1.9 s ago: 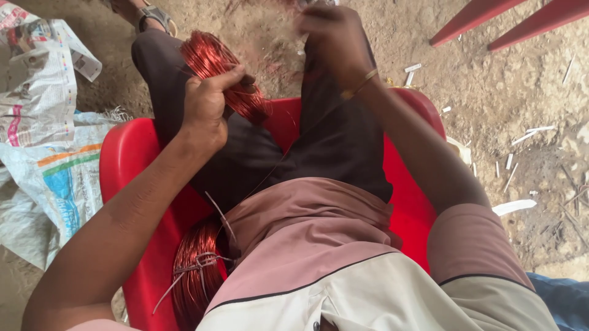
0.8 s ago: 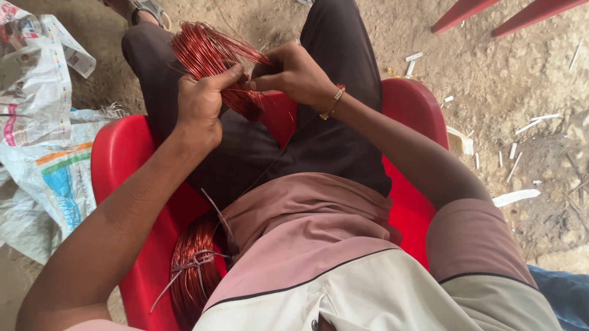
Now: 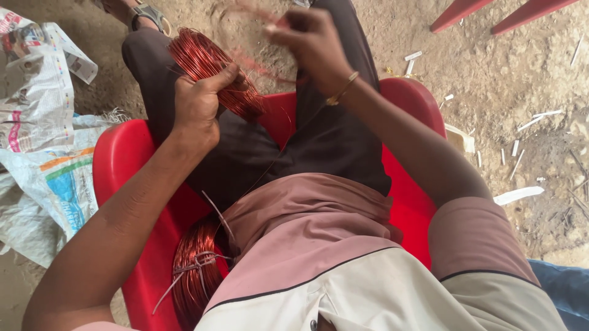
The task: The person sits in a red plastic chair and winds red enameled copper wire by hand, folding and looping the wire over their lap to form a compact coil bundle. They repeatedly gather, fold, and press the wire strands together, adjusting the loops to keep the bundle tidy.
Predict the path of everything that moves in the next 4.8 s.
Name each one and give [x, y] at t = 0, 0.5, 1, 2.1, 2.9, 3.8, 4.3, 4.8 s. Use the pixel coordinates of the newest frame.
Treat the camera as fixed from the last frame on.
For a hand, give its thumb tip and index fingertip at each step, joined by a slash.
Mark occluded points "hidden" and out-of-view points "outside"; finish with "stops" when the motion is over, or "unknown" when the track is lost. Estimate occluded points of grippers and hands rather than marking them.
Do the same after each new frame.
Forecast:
loose coil of red copper wire: [216, 72] [220, 73] [224, 67] [218, 69] [226, 69] [222, 63] [221, 61] [227, 65]
left hand: [233, 66]/[233, 68] [239, 67]/[239, 69] [238, 54]/[240, 61] [227, 57]/[231, 56] [239, 66]/[240, 60] [225, 53]/[234, 55] [229, 49]/[230, 45] [228, 50]/[231, 47]

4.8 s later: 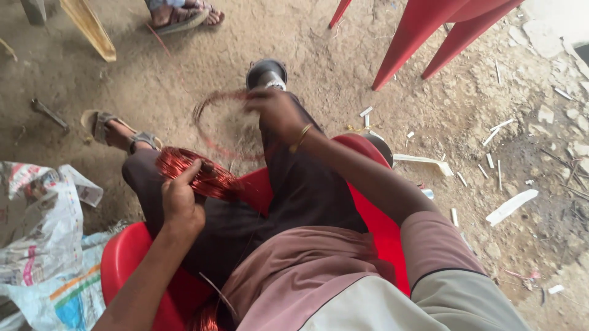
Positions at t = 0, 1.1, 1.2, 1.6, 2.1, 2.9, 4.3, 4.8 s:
right hand: [249, 108]/[238, 105] [216, 173]/[222, 166] [218, 163]/[222, 158] [331, 31]/[326, 46] [295, 69]/[303, 79] [278, 75]/[286, 86] [224, 178]/[232, 171] [282, 79]/[290, 94]

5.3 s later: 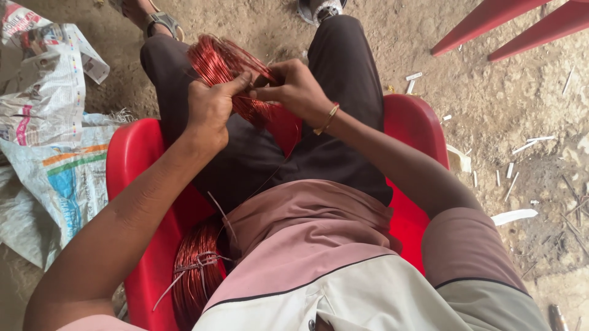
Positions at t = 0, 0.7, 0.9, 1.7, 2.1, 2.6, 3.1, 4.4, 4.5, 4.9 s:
left hand: [248, 73]/[249, 71] [248, 68]/[249, 74] [248, 69]/[250, 72] [246, 67]/[249, 73] [251, 70]/[251, 72] [247, 66]/[246, 69] [248, 72]/[245, 63] [244, 69]/[243, 61] [241, 67]/[241, 61] [244, 62]/[247, 64]
right hand: [252, 94]/[255, 88] [331, 24]/[337, 31] [254, 92]/[260, 87] [338, 6]/[340, 23] [264, 88]/[266, 83] outside [252, 95]/[259, 87] [254, 88]/[257, 76] [260, 70]/[261, 65] [308, 23]/[300, 24]

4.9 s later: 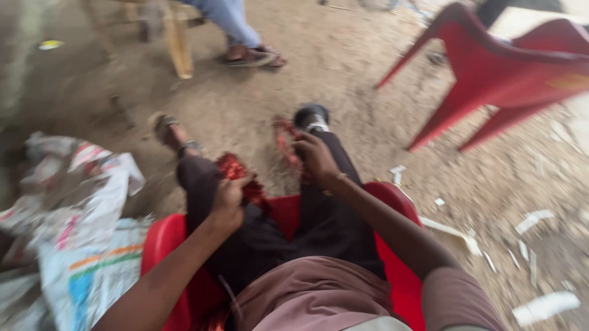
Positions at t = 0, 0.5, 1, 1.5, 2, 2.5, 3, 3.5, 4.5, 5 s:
loose coil of red copper wire: [241, 179] [246, 177] [248, 172] [251, 173] [248, 176] stops
right hand: [297, 144]/[292, 146] [275, 161]/[272, 165] [268, 167]/[273, 173] [264, 173]/[263, 176] [263, 176]/[260, 169] [258, 189]/[254, 178] [259, 189]/[255, 181] [260, 190]/[259, 183] [268, 184]/[269, 177] [269, 184]/[268, 177]

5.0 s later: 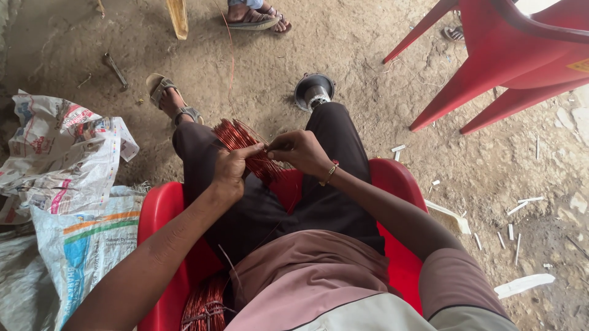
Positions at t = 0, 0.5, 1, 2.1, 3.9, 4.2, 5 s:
left hand: [259, 145]/[258, 143] [258, 146]/[259, 143] [258, 149]/[260, 147] [252, 149]/[250, 141] [243, 152]/[248, 152] stops

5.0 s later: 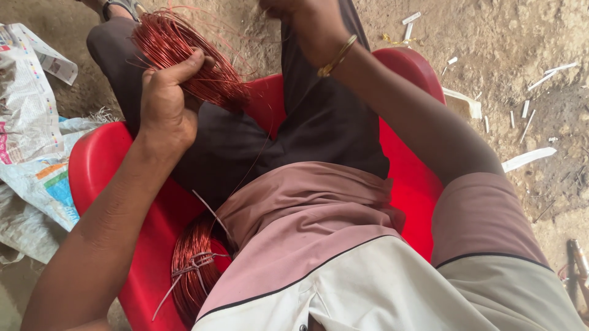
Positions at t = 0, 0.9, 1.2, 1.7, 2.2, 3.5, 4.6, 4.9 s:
loose coil of red copper wire: [190, 60] [188, 61] [196, 59] [246, 83] [222, 64] [187, 38] [192, 42] [189, 43]
left hand: [196, 54]/[200, 51] [187, 50]/[200, 49] [220, 65]/[222, 56] [269, 95]/[265, 73] [241, 56]/[245, 51] [197, 17]/[209, 30] [207, 30]/[215, 31] [207, 27]/[214, 28]
right hand: [262, 4]/[259, 2] [230, 73]/[226, 60] [227, 36]/[225, 20] [227, 22]/[213, 12] outside [245, 20]/[226, 15] [238, 45]/[226, 35] [238, 41]/[226, 32]

